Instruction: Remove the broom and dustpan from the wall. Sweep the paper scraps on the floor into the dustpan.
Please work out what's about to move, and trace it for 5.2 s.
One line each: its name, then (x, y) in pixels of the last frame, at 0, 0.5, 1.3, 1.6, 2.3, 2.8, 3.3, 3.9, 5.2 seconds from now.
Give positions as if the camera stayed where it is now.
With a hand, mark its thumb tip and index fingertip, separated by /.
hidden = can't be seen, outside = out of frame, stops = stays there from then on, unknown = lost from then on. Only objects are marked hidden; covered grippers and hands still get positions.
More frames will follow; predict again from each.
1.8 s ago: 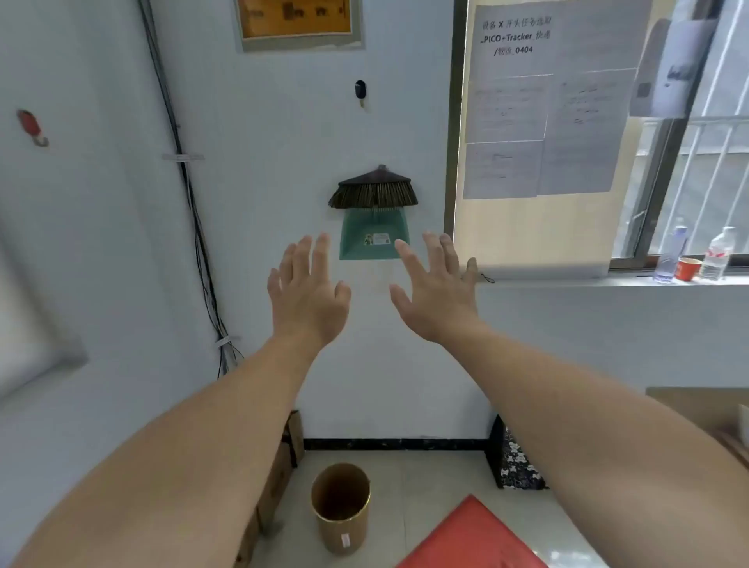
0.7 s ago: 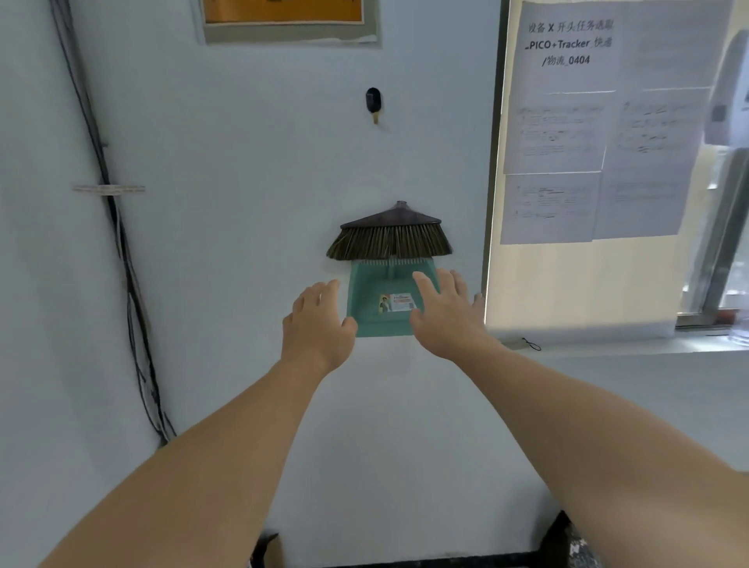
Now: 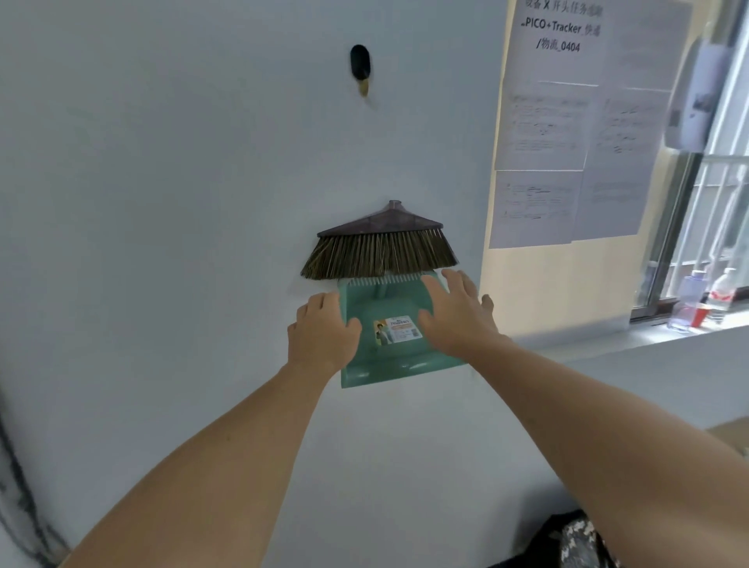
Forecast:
brown bristle broom head: (382, 242) (382, 242) (363, 240) (369, 234) (371, 215) (389, 239) (436, 328) outside outside
green dustpan: (394, 328) (394, 328) (394, 328) (399, 328) (376, 333) (361, 354) (379, 469) outside outside
left hand: (349, 316)/(334, 293) (352, 297)/(330, 283) (356, 277)/(350, 287) (356, 274)/(345, 281) (370, 289)/(375, 281) (362, 300)/(358, 301) (362, 392)/(365, 405) outside outside
right hand: (424, 307)/(426, 274) (404, 259)/(406, 230) (389, 228)/(390, 189) (388, 219)/(388, 181) (393, 210)/(396, 182) (410, 237)/(406, 213) (462, 324)/(458, 299) outside outside

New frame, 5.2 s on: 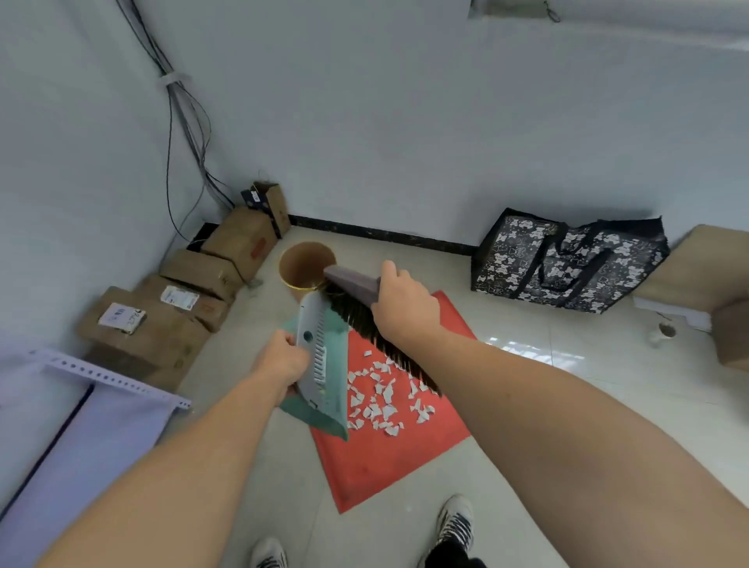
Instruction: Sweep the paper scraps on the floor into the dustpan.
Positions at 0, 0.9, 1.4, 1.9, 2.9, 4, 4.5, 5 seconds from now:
brown bristle broom head: (372, 319) (371, 419) (342, 424) (340, 421) (362, 419) (375, 397) (379, 410) (359, 411)
green dustpan: (321, 365) (313, 424) (311, 422) (312, 422) (321, 421) (336, 408) stops
left hand: (302, 353)/(299, 348) (314, 418)/(309, 424) (313, 416)/(307, 420) (311, 418)/(305, 421) (327, 411)/(320, 413) (344, 400)/(337, 401) stops
right hand: (380, 301)/(384, 285) (375, 406)/(377, 395) (345, 414)/(349, 406) (344, 418)/(350, 410) (366, 414)/(372, 404) (382, 395)/(387, 388) (381, 407)/(387, 398) (363, 408)/(370, 399)

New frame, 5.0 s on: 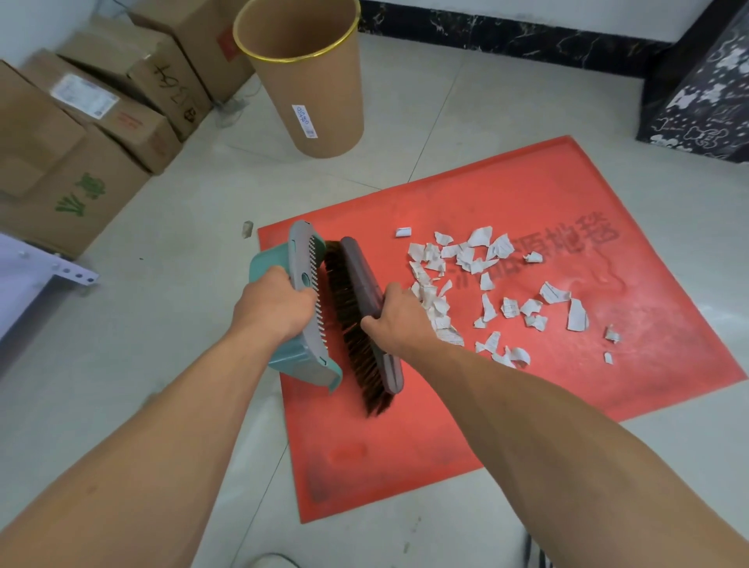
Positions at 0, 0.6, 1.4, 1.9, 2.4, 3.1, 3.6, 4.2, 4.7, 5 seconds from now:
brown bristle broom head: (360, 322) (376, 270) (430, 267) (539, 250) (616, 267) (537, 263) (492, 298) (504, 329) (484, 304) (468, 244)
green dustpan: (300, 307) (304, 279) (319, 279) (345, 276) (354, 290) (347, 289) (351, 289) (356, 292) (335, 296) (317, 313)
white paper scraps: (485, 295) (485, 295) (485, 295) (485, 295) (485, 295) (444, 312) (442, 313) (434, 314) (428, 314) (427, 311)
left hand: (307, 287)/(292, 290) (312, 265)/(293, 272) (329, 265)/(312, 269) (341, 261)/(320, 275) (351, 271)/(332, 284) (339, 271)/(322, 280) (351, 273)/(334, 281) (352, 275)/(337, 283) (317, 281)/(302, 296) (285, 299)/(274, 316)
right hand: (370, 317)/(388, 304) (387, 269)/(403, 269) (428, 278)/(444, 284) (546, 250)/(564, 242) (630, 292)/(643, 279) (547, 265)/(563, 259) (493, 303)/(501, 295) (502, 320)/(519, 313) (492, 289)/(506, 284) (485, 251)/(477, 240)

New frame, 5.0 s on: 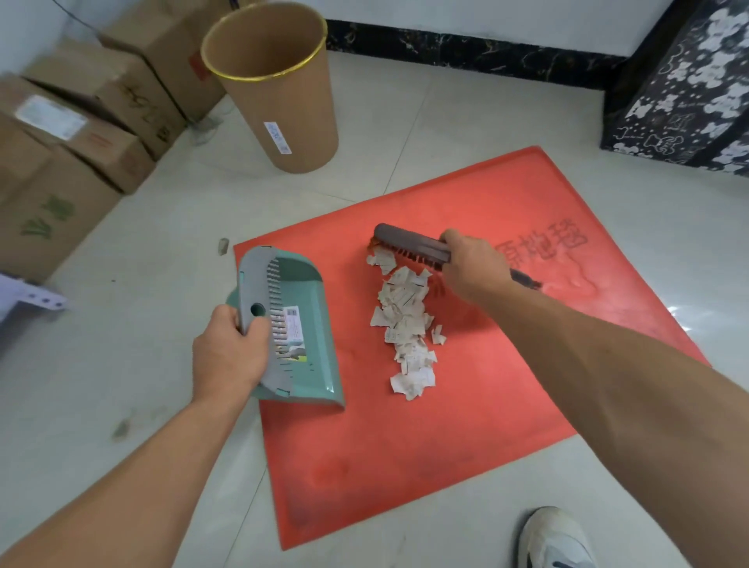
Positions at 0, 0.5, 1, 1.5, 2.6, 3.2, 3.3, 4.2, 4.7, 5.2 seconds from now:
brown bristle broom head: (439, 254) (410, 258) (421, 263) (461, 324) (366, 332) (398, 336) (383, 340) (407, 327) (382, 323) (399, 331)
green dustpan: (288, 329) (281, 328) (286, 332) (293, 359) (299, 356) (308, 379) (315, 378) (302, 376) (307, 367) (303, 370)
white paper scraps: (405, 322) (401, 320) (407, 337) (401, 340) (315, 352) (330, 371) (334, 369) (311, 371) (318, 361) (313, 364)
left hand: (253, 316)/(242, 335) (243, 322)/(233, 338) (246, 322)/(232, 338) (230, 372)/(231, 379) (262, 370)/(244, 369) (263, 403)/(257, 399) (271, 400)/(266, 395) (258, 399)/(250, 396) (272, 390)/(262, 387) (262, 394)/(252, 392)
right hand: (456, 260)/(447, 250) (432, 261)/(416, 250) (438, 271)/(436, 259) (465, 312)/(480, 298) (378, 312)/(393, 306) (406, 324)/(422, 315) (391, 326)/(406, 320) (409, 317)/(424, 310) (394, 311)/(409, 309) (397, 320)/(414, 312)

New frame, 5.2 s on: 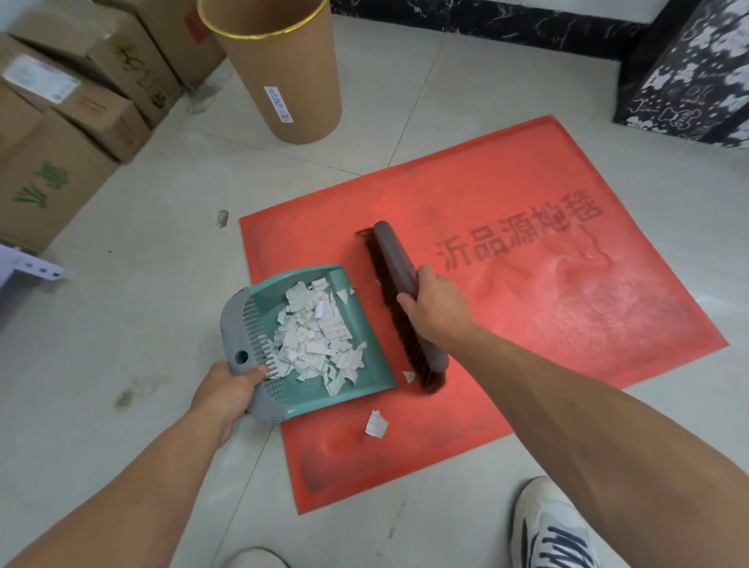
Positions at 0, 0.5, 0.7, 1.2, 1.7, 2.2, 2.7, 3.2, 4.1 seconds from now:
brown bristle broom head: (404, 305) (398, 291) (439, 296) (446, 317) (379, 300) (417, 311) (374, 314) (427, 290) (420, 281)
green dustpan: (307, 342) (309, 337) (303, 333) (285, 368) (284, 368) (276, 387) (292, 393) (302, 374) (306, 364)
white paper scraps: (316, 336) (316, 331) (311, 327) (290, 364) (291, 363) (281, 381) (299, 383) (309, 366) (314, 357)
left hand: (266, 365)/(255, 363) (268, 359)/(258, 358) (259, 358)/(250, 356) (233, 387)/(223, 386) (236, 389)/(230, 386) (221, 406)/(211, 401) (241, 420)/(237, 415) (251, 407)/(247, 404) (258, 393)/(253, 390)
right hand: (402, 293)/(419, 285) (413, 269)/(426, 269) (446, 276)/(461, 274) (456, 302)/(472, 296) (394, 294)/(412, 297) (427, 305)/(443, 295) (393, 307)/(408, 309) (437, 293)/(455, 283) (430, 285)/(446, 280)

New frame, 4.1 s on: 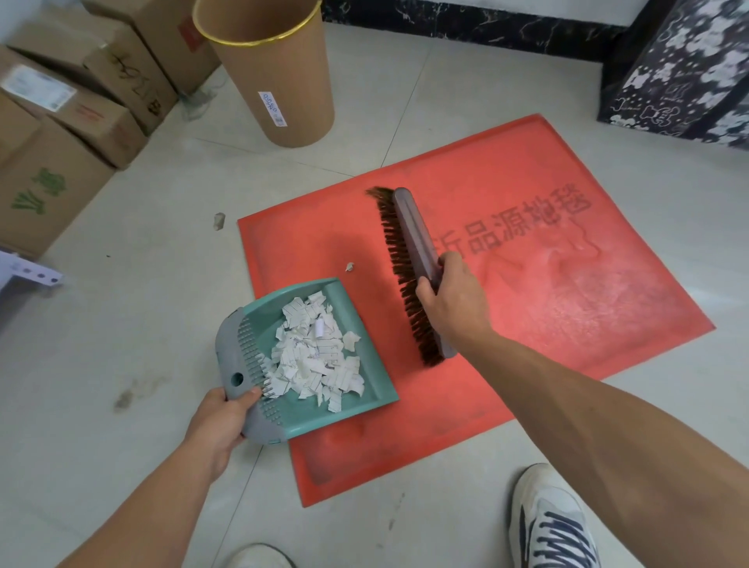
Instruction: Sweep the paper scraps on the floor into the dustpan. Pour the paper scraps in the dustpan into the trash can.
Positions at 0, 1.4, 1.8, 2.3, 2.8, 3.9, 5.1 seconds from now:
brown bristle broom head: (414, 274) (432, 279) (412, 276) outside outside outside outside
green dustpan: (304, 360) (261, 308) (254, 278) outside outside outside outside
white paper scraps: (312, 353) (270, 299) (265, 268) outside outside outside outside
left hand: (258, 389)/(253, 387) (235, 359)/(235, 350) (227, 327)/(226, 319) outside/(29, 11) outside outside outside
right hand: (424, 278)/(440, 273) (443, 268)/(454, 260) (420, 257)/(434, 256) outside outside outside outside

